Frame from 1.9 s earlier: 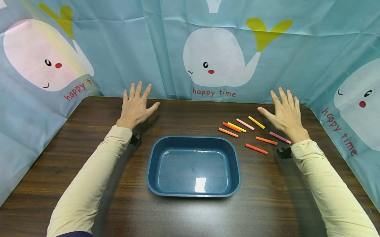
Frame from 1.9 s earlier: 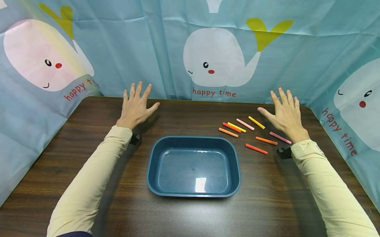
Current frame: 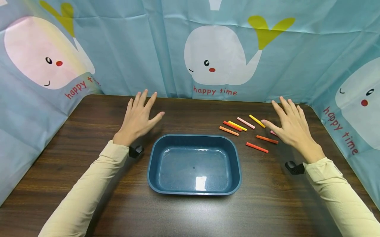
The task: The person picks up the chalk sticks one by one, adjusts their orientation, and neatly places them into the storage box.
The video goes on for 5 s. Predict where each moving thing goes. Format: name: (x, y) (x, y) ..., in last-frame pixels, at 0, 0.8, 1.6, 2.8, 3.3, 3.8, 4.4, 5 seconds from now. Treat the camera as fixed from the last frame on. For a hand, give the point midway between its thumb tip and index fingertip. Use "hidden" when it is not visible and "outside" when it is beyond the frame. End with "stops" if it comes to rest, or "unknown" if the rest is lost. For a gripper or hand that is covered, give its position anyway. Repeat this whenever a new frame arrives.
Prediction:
red chalk stick: (257, 147) (257, 147) (257, 147) (257, 147) (257, 147) (255, 147) (252, 144) (242, 140)
right hand: (266, 111) (266, 119) (259, 129) (251, 142) (249, 147) (251, 148) (247, 145) (237, 141)

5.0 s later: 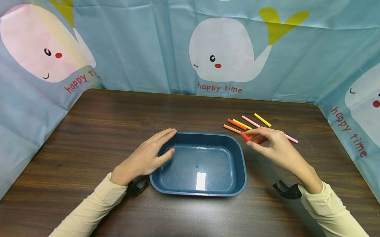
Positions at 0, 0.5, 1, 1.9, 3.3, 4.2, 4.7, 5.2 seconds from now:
red chalk stick: (249, 140) (232, 143) (219, 146) (210, 152) stops
right hand: (244, 141) (228, 144) (213, 146) (204, 153) (202, 153) (228, 134) (235, 131) (237, 129)

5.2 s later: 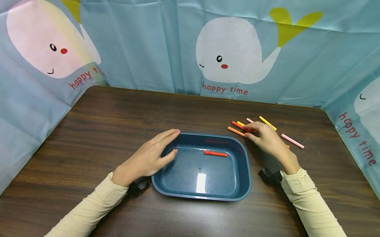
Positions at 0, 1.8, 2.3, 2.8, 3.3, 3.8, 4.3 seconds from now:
red chalk stick: (241, 127) (243, 132) (244, 135) (237, 143) (221, 150) (215, 156) (215, 158)
right hand: (242, 131) (241, 133) (240, 138) (233, 145) (217, 152) (210, 157) (211, 159)

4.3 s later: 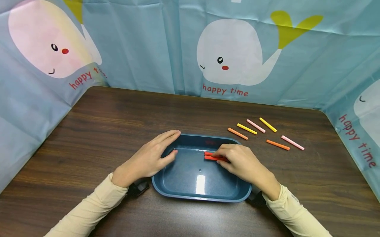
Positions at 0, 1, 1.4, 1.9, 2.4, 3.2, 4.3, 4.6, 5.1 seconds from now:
right hand: (212, 160) (209, 160) (212, 156) (223, 149) (234, 139) (237, 135) (233, 137) (235, 137) (238, 138)

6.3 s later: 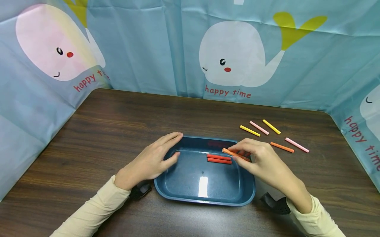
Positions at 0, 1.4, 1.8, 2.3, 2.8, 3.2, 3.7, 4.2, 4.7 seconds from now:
light orange chalk stick: (236, 155) (218, 163) (220, 164) stops
right hand: (227, 155) (213, 165) (214, 167) (214, 167) (217, 166) (215, 166) (215, 162) (232, 152) (251, 149)

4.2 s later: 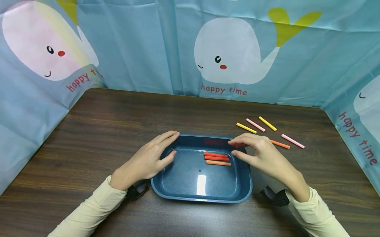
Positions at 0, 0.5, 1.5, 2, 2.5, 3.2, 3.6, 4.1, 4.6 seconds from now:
dark orange chalk stick: (279, 144) (279, 144) (279, 144) (277, 144) (277, 145) (269, 146) (262, 147) (252, 151) (243, 156)
right hand: (229, 151) (247, 146) (269, 144) (272, 146) (273, 145) (265, 147) (258, 149) (249, 154) (238, 159)

